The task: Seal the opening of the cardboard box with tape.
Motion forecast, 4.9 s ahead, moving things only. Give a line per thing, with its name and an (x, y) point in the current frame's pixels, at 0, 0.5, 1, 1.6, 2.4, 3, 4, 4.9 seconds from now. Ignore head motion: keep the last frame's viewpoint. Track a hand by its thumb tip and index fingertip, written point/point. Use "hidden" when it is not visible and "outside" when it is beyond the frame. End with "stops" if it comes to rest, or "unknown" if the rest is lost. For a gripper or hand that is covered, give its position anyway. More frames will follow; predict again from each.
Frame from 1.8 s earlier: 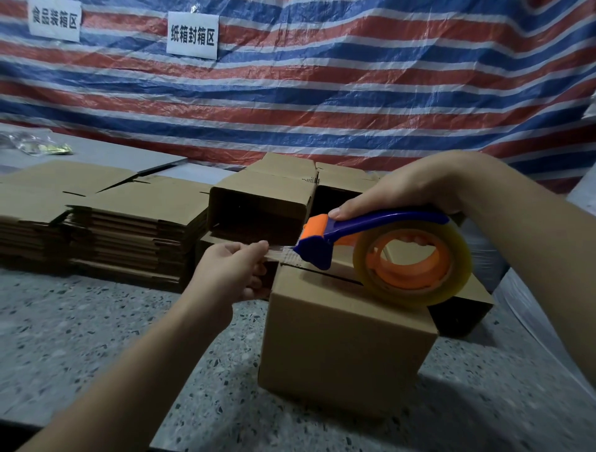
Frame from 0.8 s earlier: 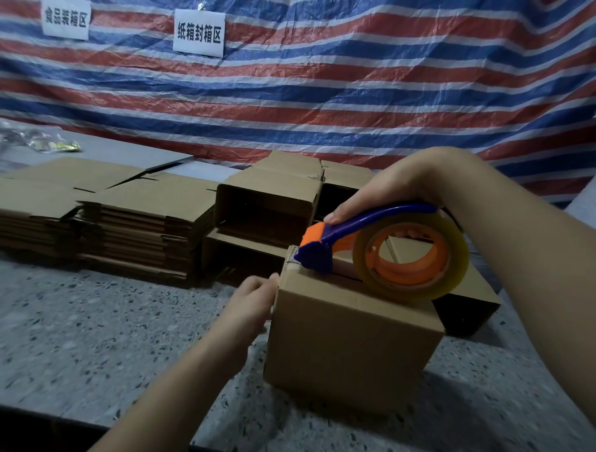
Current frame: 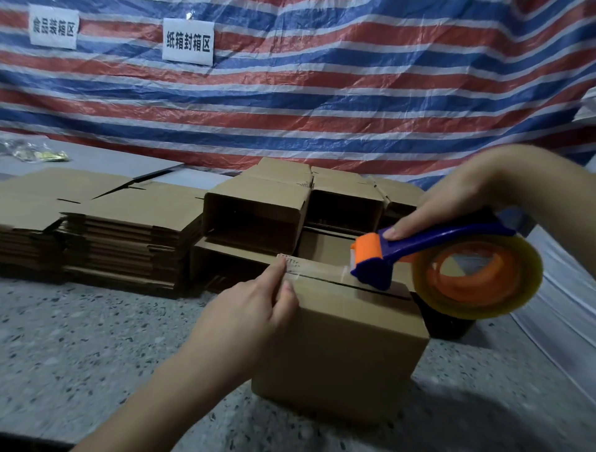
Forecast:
blue and orange tape dispenser: (452, 264) (456, 281) (514, 314) (553, 327) (451, 352) (448, 360) stops
brown cardboard box: (340, 340) (347, 345) (358, 344) (342, 335) (343, 337) (337, 338) (343, 337) (312, 367)
left hand: (294, 276)/(290, 238) (364, 328)/(344, 252) (402, 329)/(361, 244) (435, 352)/(421, 278) (437, 351)/(423, 283) (433, 350)/(414, 280) (287, 272)/(289, 248) (254, 302)/(252, 303)
right hand: (385, 244)/(422, 259) (393, 253)/(426, 266) (445, 283)/(476, 308) (478, 301)/(516, 321) (406, 353)/(446, 360) (425, 235)/(394, 249) (429, 296)/(381, 285) (383, 337)/(371, 338)

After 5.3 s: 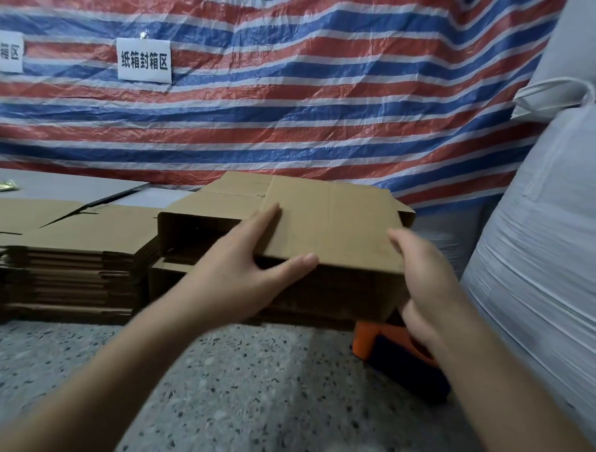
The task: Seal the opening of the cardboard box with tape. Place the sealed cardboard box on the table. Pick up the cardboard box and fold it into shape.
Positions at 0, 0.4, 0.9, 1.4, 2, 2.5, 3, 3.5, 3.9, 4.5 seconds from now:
brown cardboard box: (328, 250) (316, 222) (309, 232) (294, 230) stops
brown cardboard box: (88, 230) (88, 230) (88, 230) (88, 230) (88, 230) (87, 235) (125, 134) (272, 160) (289, 258) (285, 329)
left hand: (319, 256)/(284, 197) (303, 223)/(289, 204) (297, 234)/(280, 213) (230, 181)/(225, 185) (162, 256)/(144, 252) (145, 265)/(137, 252) (98, 139)/(105, 128) (187, 57)/(219, 88) (207, 155)/(208, 163) (209, 244)/(212, 252)
right hand: (382, 232)/(367, 230) (350, 210)/(343, 214) (343, 221)/(340, 227) (350, 202)/(356, 208) (283, 197)/(298, 221) (285, 194)/(301, 225) (283, 180)/(294, 203) (379, 40)/(342, 57) (376, 167)/(355, 181) (371, 242)/(339, 265)

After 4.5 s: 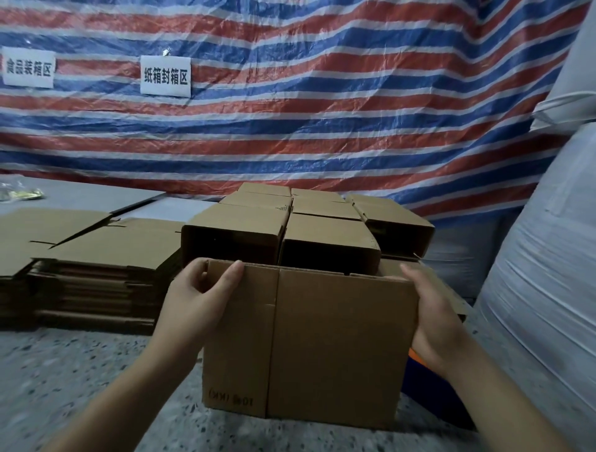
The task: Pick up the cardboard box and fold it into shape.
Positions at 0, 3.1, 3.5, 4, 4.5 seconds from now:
brown cardboard box: (307, 345) (316, 353) stops
left hand: (239, 261)/(240, 267) (262, 288)/(266, 310) (234, 268)/(271, 306) (262, 293)/(278, 294) (268, 301)/(251, 253)
right hand: (396, 261)/(362, 282) (383, 290)/(344, 308) (361, 311)/(349, 302) (373, 288)/(347, 291) (363, 313)/(368, 262)

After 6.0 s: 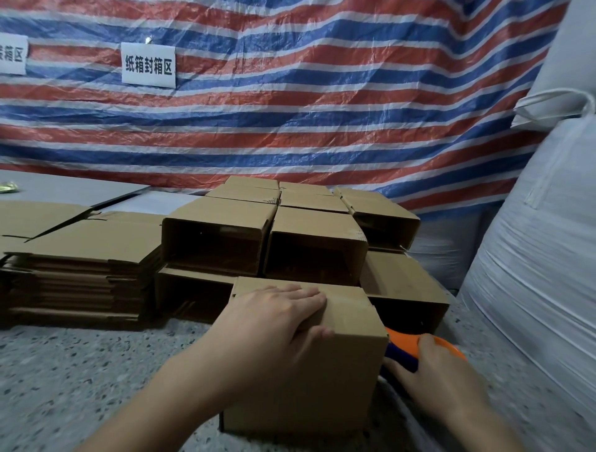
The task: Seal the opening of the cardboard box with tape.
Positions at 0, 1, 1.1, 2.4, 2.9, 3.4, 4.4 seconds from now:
blue and orange tape dispenser: (421, 352) (345, 242) (342, 245) (340, 256) (357, 266) (338, 273) (342, 274)
left hand: (337, 320)/(340, 279) (320, 311)/(331, 293) (306, 288)/(319, 290) (260, 241)/(271, 249) (215, 249)/(226, 262) (214, 299)/(223, 309) (257, 310)/(220, 266)
right hand: (378, 352)/(414, 353) (323, 188)/(325, 214) (315, 190)/(320, 219) (300, 207)/(321, 238) (308, 221)/(330, 250) (277, 237)/(320, 260) (282, 238)/(321, 259)

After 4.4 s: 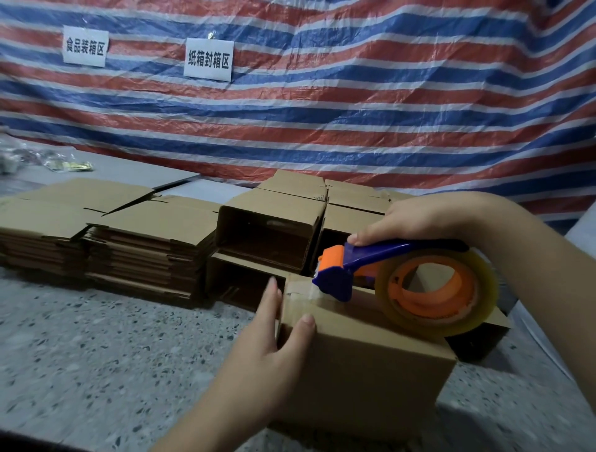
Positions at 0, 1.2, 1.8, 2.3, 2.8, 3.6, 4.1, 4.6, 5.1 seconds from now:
blue and orange tape dispenser: (416, 281) (485, 302) (543, 337) outside (469, 376) (504, 392) stops
brown cardboard box: (359, 363) (359, 362) (354, 363) (350, 359) (351, 360) (345, 358) (348, 357) (350, 361) (363, 364)
left hand: (316, 307)/(277, 257) (384, 349)/(362, 266) (461, 382)/(425, 277) (464, 375)/(457, 296) (469, 376)/(443, 317) (465, 377)/(422, 297) (464, 376)/(428, 300) (468, 369)/(453, 283) (324, 323)/(300, 278)
right hand: (342, 236)/(380, 263) (406, 257)/(444, 283) (458, 281)/(498, 317) (502, 307)/(569, 341) (446, 366)/(488, 377) (433, 269)/(408, 281) (419, 325)/(407, 322) (425, 302)/(404, 310) (438, 360)/(427, 321)

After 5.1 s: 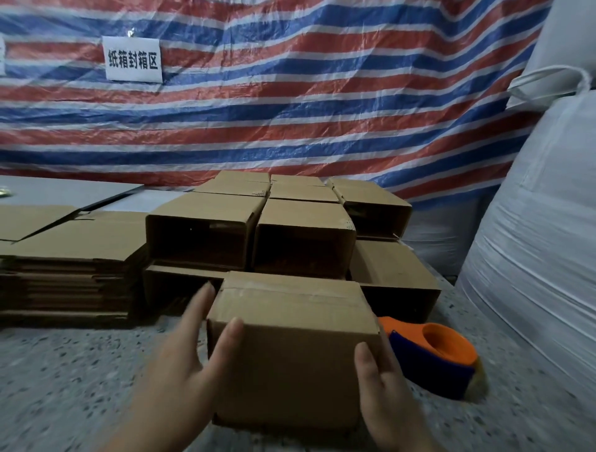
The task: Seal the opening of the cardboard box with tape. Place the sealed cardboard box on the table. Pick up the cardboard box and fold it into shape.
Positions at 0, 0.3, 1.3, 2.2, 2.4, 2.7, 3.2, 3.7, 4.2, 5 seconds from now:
brown cardboard box: (293, 349) (293, 339) (323, 310) (413, 238) (404, 240) (397, 242) stops
left hand: (239, 318)/(225, 277) (230, 293)/(240, 278) (253, 279)/(246, 248) (399, 229)/(371, 215) (390, 233)/(363, 218) (385, 236)/(355, 223) (391, 228)/(356, 220) (319, 173)/(308, 180) (147, 202)/(135, 181) (141, 273)/(130, 248)
right hand: (357, 332)/(351, 298) (362, 271)/(340, 319) (393, 268)/(368, 292) (442, 218)/(432, 230) (430, 217)/(421, 228) (421, 222)/(412, 232) (431, 211)/(416, 229) (402, 168)/(396, 188) (314, 193)/(310, 215) (276, 204)/(271, 225)

